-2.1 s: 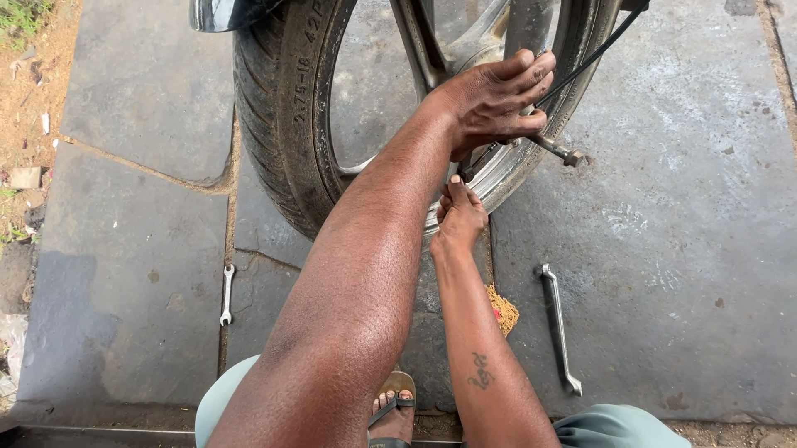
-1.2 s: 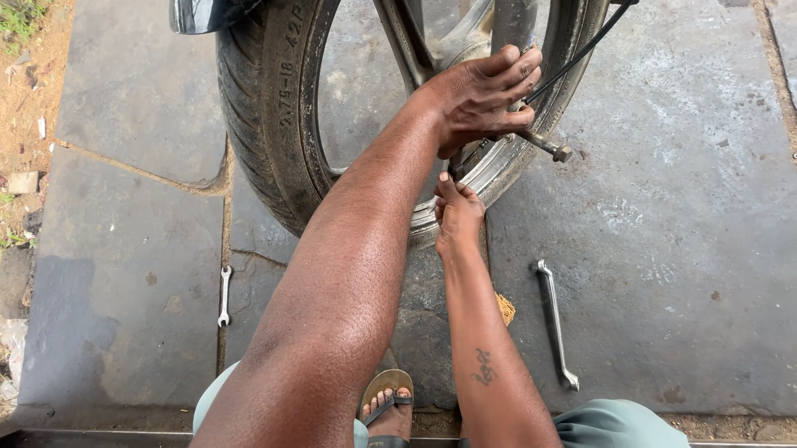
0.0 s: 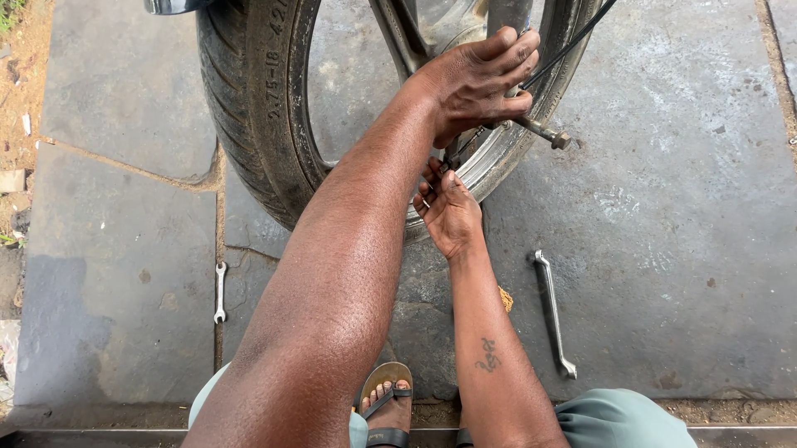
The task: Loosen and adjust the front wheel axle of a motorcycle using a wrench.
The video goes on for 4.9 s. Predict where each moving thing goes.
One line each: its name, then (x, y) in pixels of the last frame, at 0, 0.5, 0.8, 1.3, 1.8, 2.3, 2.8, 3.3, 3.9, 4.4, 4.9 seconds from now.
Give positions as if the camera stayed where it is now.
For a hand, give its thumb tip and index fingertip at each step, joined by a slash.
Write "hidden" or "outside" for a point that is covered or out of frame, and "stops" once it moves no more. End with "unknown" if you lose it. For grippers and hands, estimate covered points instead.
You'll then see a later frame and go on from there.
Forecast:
pink, red and brown cleaning rag: (506, 300) (506, 300) (506, 300) (506, 300) (506, 300) (490, 284) (454, 225) (454, 217) (425, 258) (400, 292) (418, 217)
motorcycle front wheel: (405, 56) (405, 56) (405, 56) (405, 56) (403, 49) (383, 71) stops
left hand: (436, 123)/(520, 94) (431, 121)/(521, 94) (437, 119)/(522, 91) (434, 117)/(519, 89) (437, 116)/(527, 71) (410, 327)/(421, 232) (426, 269)/(391, 188) (435, 259)/(422, 198) (358, 205)/(418, 194) (355, 224)/(402, 172) (380, 235)/(375, 177)
right hand: (450, 168)/(432, 162) (443, 165)/(441, 171) (443, 164)/(444, 174) (410, 185)/(404, 189) (399, 185)/(391, 183) (469, 279)/(490, 261) (459, 217)/(463, 195) (469, 174)/(459, 196) (419, 232)/(413, 234) (402, 243)/(376, 250) (441, 178)/(413, 185)

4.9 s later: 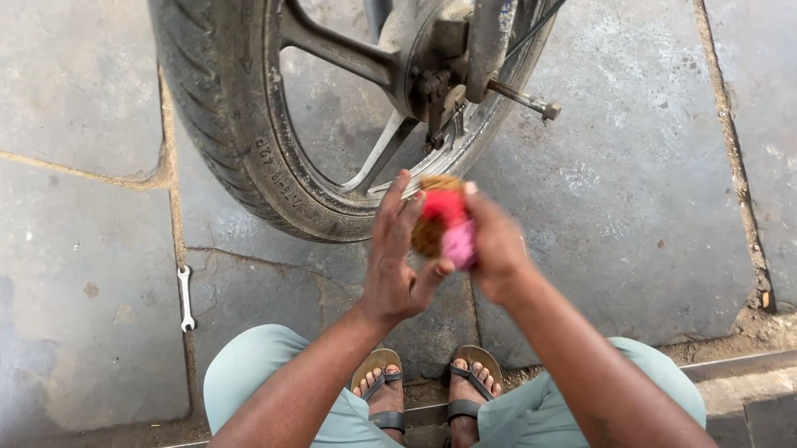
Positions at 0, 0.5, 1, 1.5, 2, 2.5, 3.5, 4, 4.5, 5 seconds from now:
pink, red and brown cleaning rag: (445, 223) (391, 230) (396, 219) (417, 206) (411, 234) (430, 238) (434, 215) (420, 201) stops
left hand: (440, 254)/(420, 191) (388, 198)/(399, 200) (383, 193)/(397, 178) (338, 204)/(386, 158) (354, 217)/(370, 155) (357, 207)/(394, 180) (445, 244)/(432, 187) (417, 219)/(410, 184) (422, 214)/(412, 185) (431, 214)/(417, 188)
right hand: (474, 184)/(437, 190) (480, 198)/(398, 216) (416, 228)/(406, 218) (415, 224)/(423, 186) (424, 212)/(408, 198) (441, 200)/(410, 209) (446, 201)/(416, 205) (453, 210)/(459, 181) (489, 169)/(459, 186) (462, 189)/(460, 171)

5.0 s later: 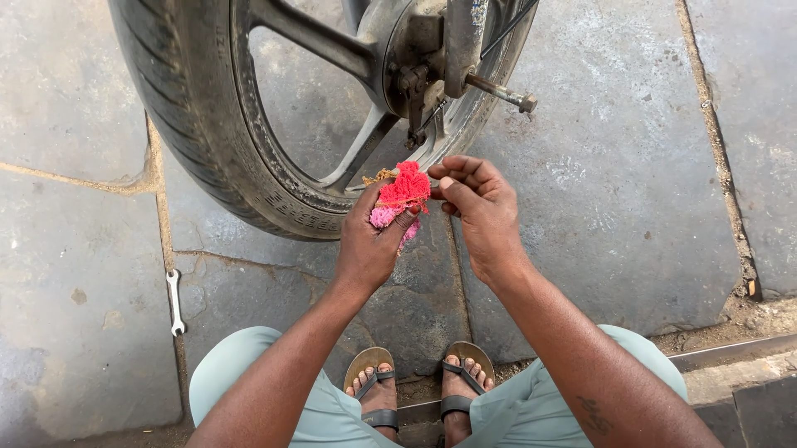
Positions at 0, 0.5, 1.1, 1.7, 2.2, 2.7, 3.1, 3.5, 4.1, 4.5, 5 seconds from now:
pink, red and brown cleaning rag: (398, 197) (396, 207) (441, 202) (417, 201) (399, 229) (419, 223) (512, 84) (498, 84) (483, 83) (500, 94) (680, 176)
motorcycle front wheel: (367, 62) (367, 62) (367, 62) (367, 62) (367, 62) (367, 62) (367, 62) (367, 62) (367, 62) (357, 65) (454, 56)
left hand: (418, 209)/(403, 183) (345, 200)/(417, 188) (399, 196)/(408, 180) (410, 226)/(420, 178) (384, 209)/(402, 212) (347, 205)/(338, 136) (416, 217)/(408, 173) (457, 219)/(446, 187) (216, 212)/(139, 169) (116, 176)/(158, 143) (358, 272)/(402, 130)
right hand: (448, 182)/(446, 164) (418, 236)/(383, 195) (432, 186)/(429, 168) (411, 211)/(399, 201) (427, 191)/(395, 196) (430, 213)/(417, 194) (510, 78)/(522, 61) (477, 80)/(502, 107) (489, 76)/(505, 80) (487, 91)/(493, 76) (685, 130)/(699, 122)

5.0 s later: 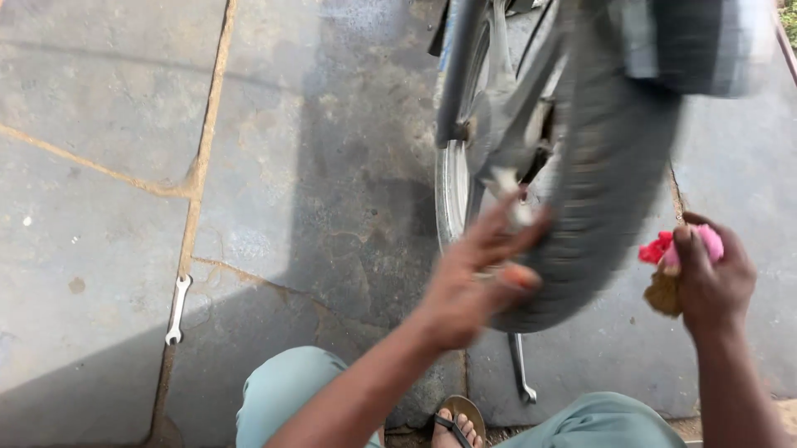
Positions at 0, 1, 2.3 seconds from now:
pink, red and brown cleaning rag: (676, 261) (624, 286) (464, 298)
motorcycle front wheel: (548, 143) (533, 136) (533, 136)
left hand: (520, 277)/(515, 186) (472, 238)/(466, 221) (486, 297)/(467, 273)
right hand: (683, 227)/(688, 224) (626, 259)/(637, 252) (497, 317)/(484, 296)

